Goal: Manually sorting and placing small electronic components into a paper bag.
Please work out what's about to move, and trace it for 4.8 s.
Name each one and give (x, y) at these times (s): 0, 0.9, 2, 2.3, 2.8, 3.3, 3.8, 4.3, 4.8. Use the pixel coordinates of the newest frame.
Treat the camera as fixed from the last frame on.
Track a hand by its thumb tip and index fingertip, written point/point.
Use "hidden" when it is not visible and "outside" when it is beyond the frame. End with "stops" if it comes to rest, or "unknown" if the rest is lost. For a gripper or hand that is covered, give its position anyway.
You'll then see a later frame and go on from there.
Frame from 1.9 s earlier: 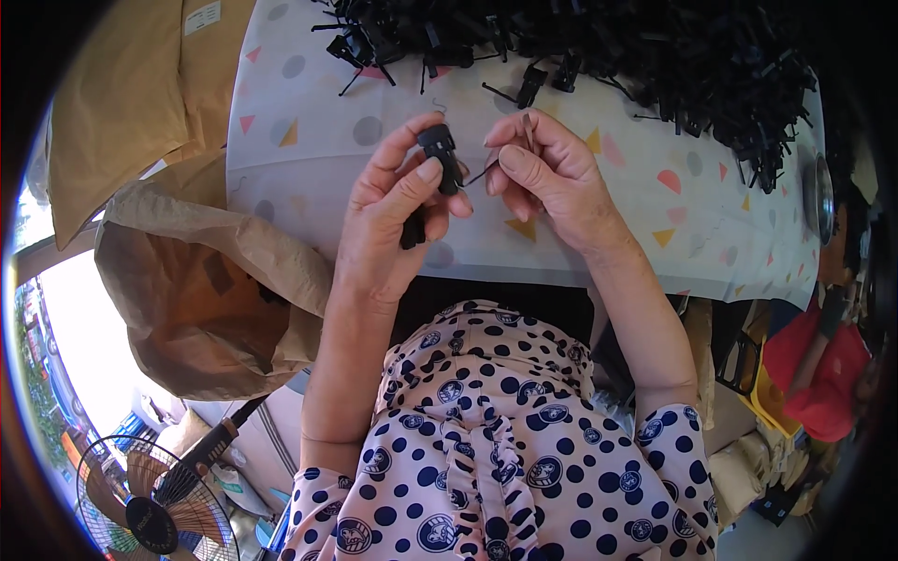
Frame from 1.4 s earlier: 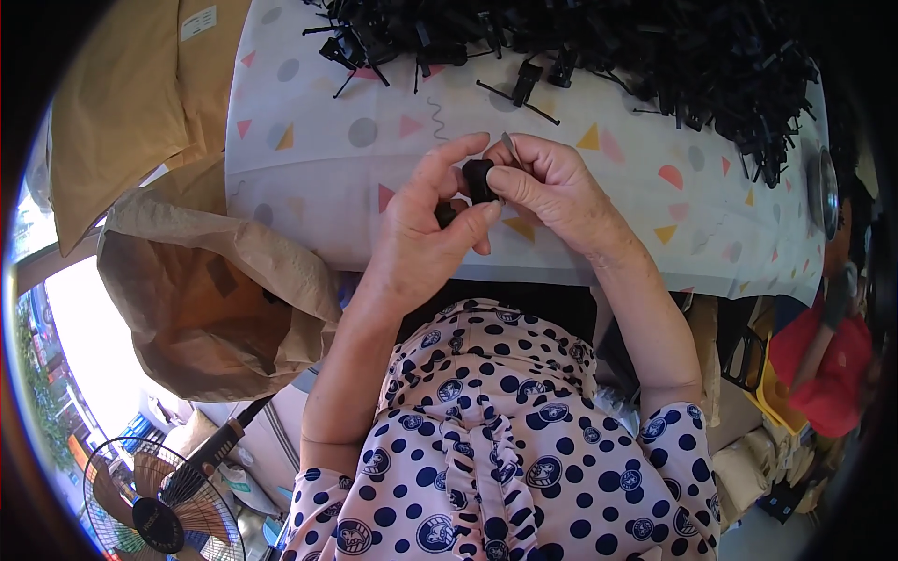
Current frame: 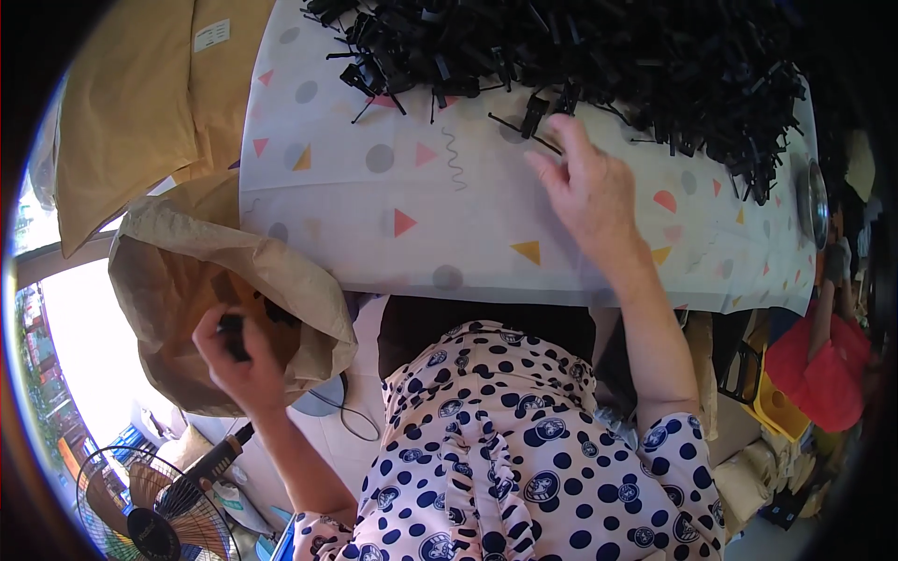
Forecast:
small metal blade: hidden (523, 237) (508, 206) (526, 197) (510, 207) (494, 217) (534, 169) (565, 133) (597, 109)
black plastic component: (533, 115) (473, 229) (429, 215) (483, 244) (493, 230) (477, 215) (456, 207) (464, 267) (468, 282)
left hand: (258, 316)/(236, 301) (493, 241)/(476, 196) (436, 223)/(440, 179) (477, 233)/(497, 197) (505, 244)/(510, 200) (478, 231)/(481, 193) (458, 222)/(464, 179) (467, 213)/(483, 227) (487, 223)/(492, 225)
right hand: (529, 162)/(534, 145) (520, 254)/(522, 243) (495, 217)/(485, 213) (513, 219)/(504, 218) (510, 221)/(496, 209) (491, 220)/(469, 198) (513, 186)/(507, 156) (569, 138)/(571, 115) (574, 130)/(560, 101)

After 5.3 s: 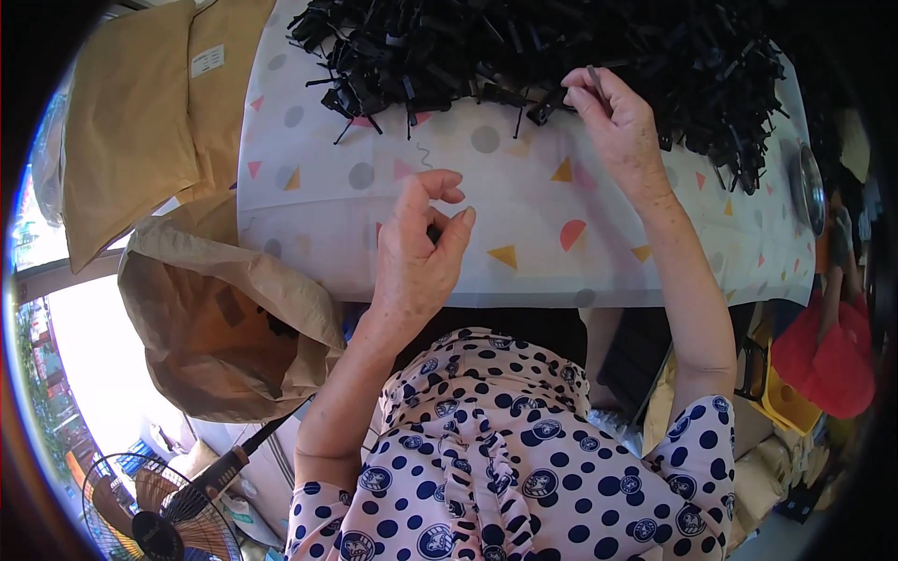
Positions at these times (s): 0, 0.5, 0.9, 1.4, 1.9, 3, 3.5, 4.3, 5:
small metal blade: (598, 86) (588, 91) (579, 95) (514, 239) (476, 333) (453, 328) (478, 328) (457, 337) (451, 349)
black plastic component: (434, 233) (445, 258) (459, 240) (463, 296) hidden hidden (433, 398) hidden hidden
black plastic component: (546, 107) (550, 117) (553, 125) (486, 277) (458, 352) (407, 344) (451, 371) (444, 356) (438, 358)
left hand: (465, 216)/(452, 190) (474, 249)/(465, 226) (495, 239)/(459, 162) (504, 301)/(481, 229) (479, 351)/(465, 321) (427, 343)/(413, 319) (447, 366)/(464, 328) (449, 349)/(453, 319) (443, 354)/(442, 327)
right hand: (576, 92)/(570, 81) (576, 123)/(540, 93) (551, 115)/(555, 100) (490, 261)/(485, 253) (488, 340)/(480, 335) (462, 349)/(450, 320) (464, 350)/(450, 323) (463, 347)/(440, 321) (453, 359)/(433, 328)

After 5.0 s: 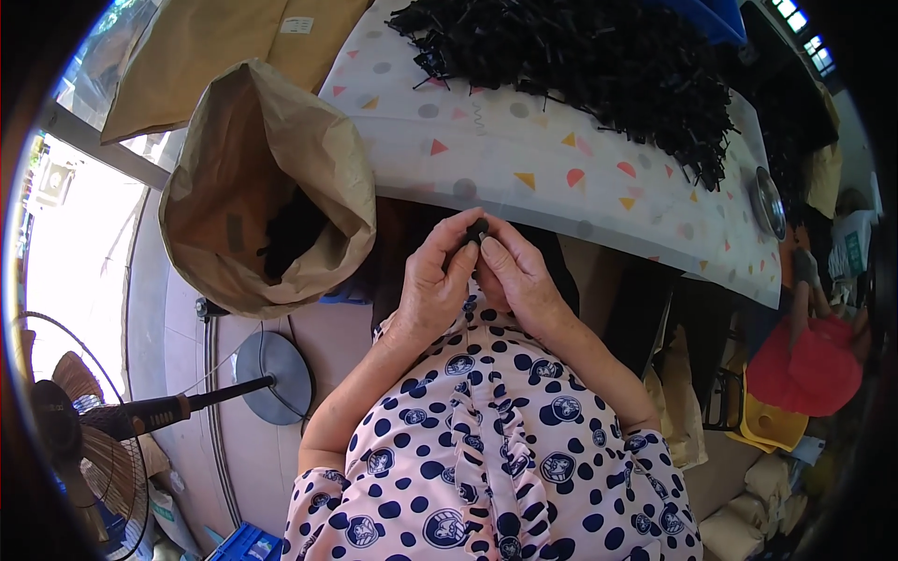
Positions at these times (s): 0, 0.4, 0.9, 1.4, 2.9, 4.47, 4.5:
small metal blade: (483, 237) (504, 196) (527, 154) (544, 120) hidden hidden hidden
black plastic component: (476, 230) (463, 237) (270, 216) hidden hidden hidden hidden
black plastic component: hidden hidden hidden (511, 108) (482, 238) (477, 232) (475, 229)
left hand: (471, 249)/(478, 216) (459, 248)/(468, 217) (283, 218)/(274, 193) (458, 186)/(431, 136) (484, 252)/(484, 226) (479, 247)/(485, 213) (475, 246)/(480, 212)
right hand: (487, 238)/(467, 221) (471, 236)/(454, 220) (548, 123)/(538, 98) (531, 126)/(519, 123) (493, 237)/(488, 244) (495, 226)/(477, 220) (493, 225)/(474, 220)

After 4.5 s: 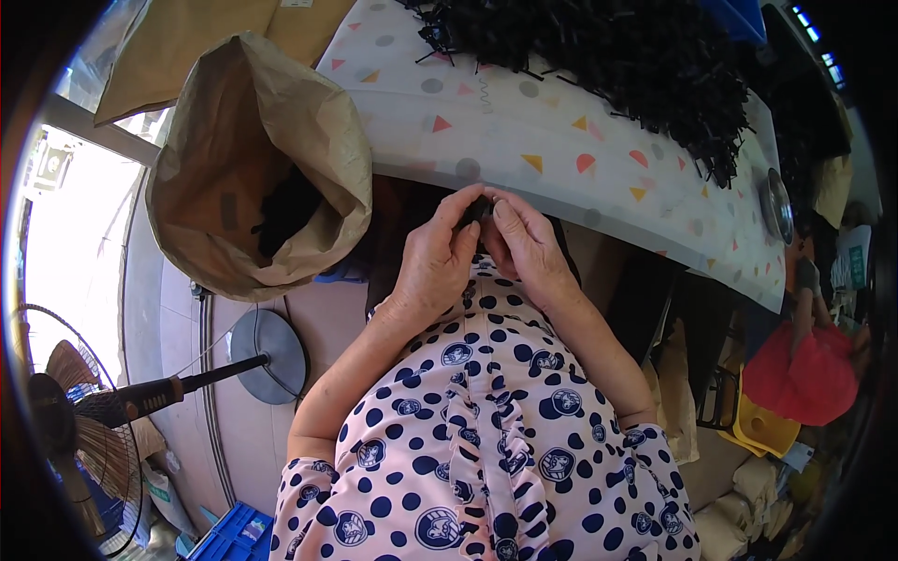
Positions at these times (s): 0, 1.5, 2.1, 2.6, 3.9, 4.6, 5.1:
small metal blade: hidden hidden hidden (543, 120) (554, 125) (525, 139) (534, 129)
black plastic component: hidden hidden hidden (480, 87) (527, 138) (517, 141) (498, 109)
left hand: (477, 228)/(484, 193) (272, 191)/(268, 163) (443, 36)/(437, 38) (466, 62)/(469, 68) (545, 151)/(530, 118) (518, 155)/(523, 126) (502, 110)/(505, 91)
right hand: (497, 207)/(477, 202) (545, 134)/(546, 127) (545, 133)/(546, 128) (549, 128)/(549, 122) (548, 123)/(533, 133) (530, 141)/(526, 148) (538, 130)/(527, 127)

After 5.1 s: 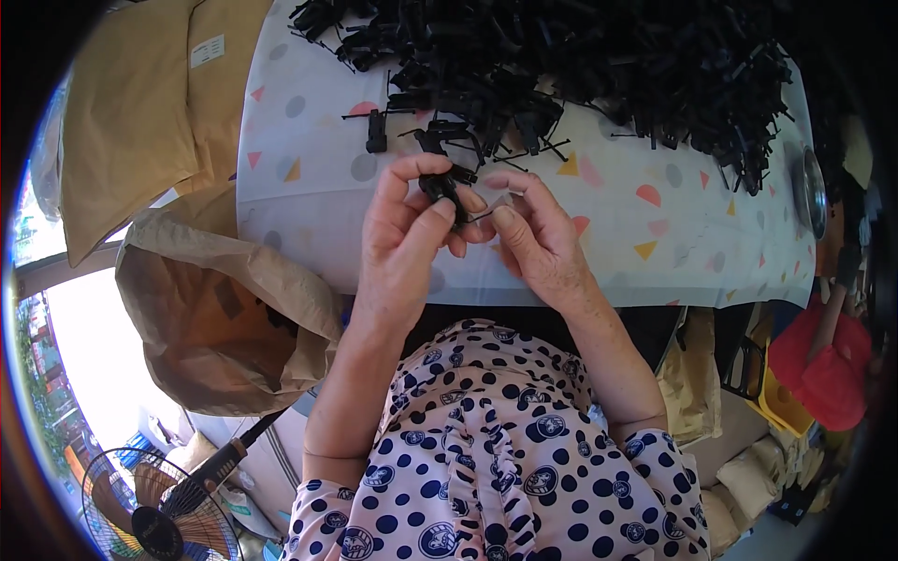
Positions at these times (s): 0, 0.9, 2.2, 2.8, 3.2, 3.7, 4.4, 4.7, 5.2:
small metal blade: (498, 203) (497, 229) hidden hidden (538, 191) (508, 203) (473, 218) (493, 208) (530, 191)
black plastic component: (443, 195) (479, 225) (394, 266) (411, 265) (423, 265) (440, 264) (432, 261) stops
black plastic component: (431, 143) (431, 143) (425, 140) (427, 168) (487, 225) (492, 228) (456, 218) (465, 190) (450, 197)
left hand: (446, 203)/(447, 168) (484, 246)/(490, 204) (381, 215)/(393, 223) (404, 177)/(412, 161) (457, 228)/(472, 223) (487, 245)/(478, 241) (459, 235)/(460, 200) (453, 223)/(465, 188) (438, 198)/(436, 164)
right hand: (503, 208)/(489, 199) (510, 229)/(483, 215) (437, 160)/(459, 145) (446, 179)/(448, 153) (500, 224)/(497, 205) (506, 228)/(495, 204) (469, 223)/(458, 203) (467, 210)/(457, 190) (497, 210)/(488, 200)

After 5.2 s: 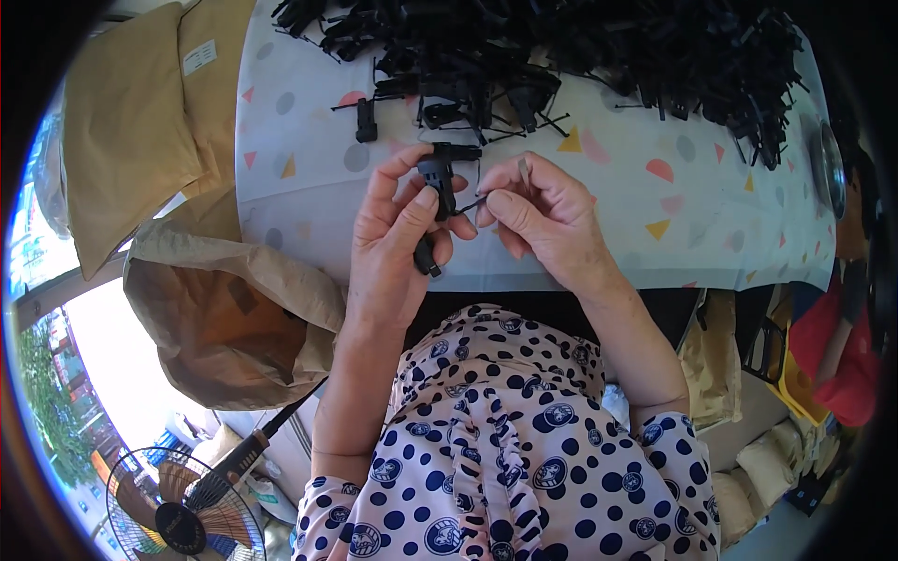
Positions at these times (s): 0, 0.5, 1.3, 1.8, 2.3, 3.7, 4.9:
small metal blade: (525, 173) (513, 176) (431, 216) (455, 174) (482, 132) (473, 305) hidden
black plastic component: (425, 255) (453, 247) (305, 311) (253, 336) hidden hidden hidden
black plastic component: (438, 185) (480, 209) (418, 227) (243, 317) hidden hidden hidden
black plastic component: (456, 151) (456, 151) (456, 151) (466, 133) (455, 124) (460, 290) (480, 338)
left hand: (427, 187)/(425, 150) (487, 225)/(483, 169) (431, 236)/(418, 209) (254, 315)/(234, 304) (392, 258)/(328, 200) (471, 312)/(462, 290) (467, 359)/(492, 319)
right hand: (491, 194)/(481, 184) (490, 205)/(488, 203) (435, 222)/(431, 224) (512, 145)/(492, 121) (465, 145)/(455, 131) (478, 316)/(473, 304) (490, 344)/(477, 325)

